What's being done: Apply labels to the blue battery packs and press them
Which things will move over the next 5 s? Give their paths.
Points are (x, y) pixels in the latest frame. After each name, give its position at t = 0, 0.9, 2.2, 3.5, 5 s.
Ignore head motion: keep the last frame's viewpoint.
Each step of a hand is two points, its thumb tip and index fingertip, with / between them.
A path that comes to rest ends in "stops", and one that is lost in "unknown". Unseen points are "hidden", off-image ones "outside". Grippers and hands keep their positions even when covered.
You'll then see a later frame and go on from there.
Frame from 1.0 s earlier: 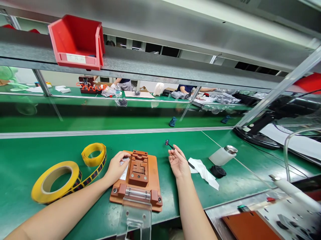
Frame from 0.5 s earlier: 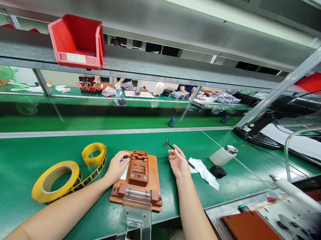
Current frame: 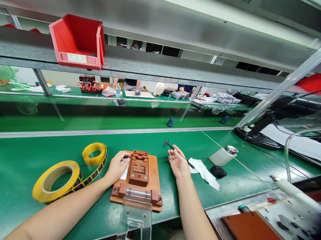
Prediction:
blue battery pack: (171, 122) (171, 122) (165, 120) (133, 148) (142, 159)
black tweezers: (181, 155) (181, 156) (173, 122) (150, 142) (176, 162)
small dark label: (167, 143) (167, 143) (181, 114) (140, 123) (157, 141)
clear hinged jig lid: (136, 219) (136, 219) (136, 219) (136, 219) (144, 179)
left hand: (129, 159)/(131, 157) (129, 159)/(131, 157) (130, 158)/(132, 157) (128, 148)/(133, 147) (126, 181)/(134, 172)
right hand: (174, 149)/(175, 145) (174, 150)/(175, 146) (166, 123)/(167, 120) (146, 142)/(143, 139) (184, 162)/(170, 151)

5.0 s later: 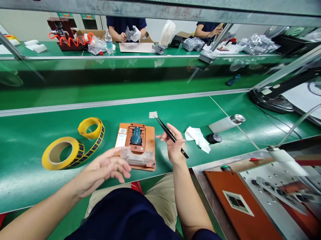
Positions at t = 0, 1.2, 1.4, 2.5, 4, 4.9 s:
black tweezers: (172, 137) (162, 141) (164, 138) (158, 121) (156, 120) (177, 123)
small dark label: (153, 115) (137, 131) (137, 128) (137, 138) stops
clear hinged jig lid: (136, 157) (136, 147) stops
left hand: (116, 163)/(128, 150) (129, 139)/(130, 138) (127, 140)/(129, 138) (135, 164)/(138, 150) (135, 164)/(138, 149) (139, 156)/(137, 132)
right hand: (180, 138)/(167, 125) (163, 141)/(158, 138) (162, 138)/(158, 134) (151, 125)/(151, 125) (149, 125)/(148, 126) (174, 120)/(174, 121)

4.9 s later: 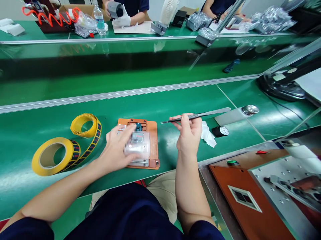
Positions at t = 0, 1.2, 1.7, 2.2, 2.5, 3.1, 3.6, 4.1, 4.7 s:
blue battery pack: (137, 131) (137, 131) (135, 132) (152, 136) (162, 142) (146, 145) (162, 141) (198, 158) (278, 200)
black tweezers: (185, 118) (173, 133) stops
small dark label: (137, 136) (137, 136) (136, 135) (154, 139) (163, 146) (163, 145) (163, 144) (191, 160) (250, 192)
clear hinged jig lid: (137, 145) (138, 182) (134, 182) stops
left hand: (141, 156)/(138, 129) (131, 183)/(141, 178) (128, 174)/(138, 170) (150, 123)/(150, 114) (161, 129)/(159, 119) (149, 125)/(149, 131) (158, 123)/(160, 117) (203, 167)/(186, 131) (283, 193)/(249, 158)
right hand: (182, 114)/(181, 115) (143, 142)/(134, 139) (134, 141)/(142, 133) (153, 141)/(152, 138) (170, 134)/(163, 142) (154, 144)/(142, 145) (152, 151)/(163, 130) (179, 163)/(196, 149) (224, 188)/(256, 179)

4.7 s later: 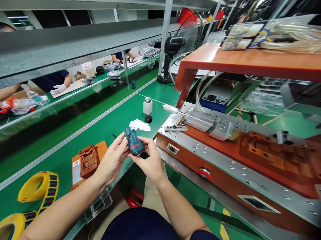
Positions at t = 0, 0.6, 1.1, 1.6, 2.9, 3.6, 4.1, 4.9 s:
blue battery pack: (134, 142) (218, 145) (307, 151) (309, 153) hidden hidden hidden hidden
yellow label roll: (11, 229) (11, 229) (11, 229) (11, 229) (11, 229) (15, 236) (20, 231) (16, 238)
left hand: (129, 138)/(132, 131) (221, 150)/(212, 144) (280, 147)/(290, 141) (247, 140)/(239, 121) (85, 155)/(91, 152) (33, 199)/(36, 186) (45, 176)/(45, 167) (35, 191)/(28, 185)
right hand: (130, 154)/(138, 138) (201, 166)/(222, 148) outside outside (127, 159)/(128, 156) (97, 138)/(98, 140) (99, 135)/(99, 138) (100, 136)/(99, 139)

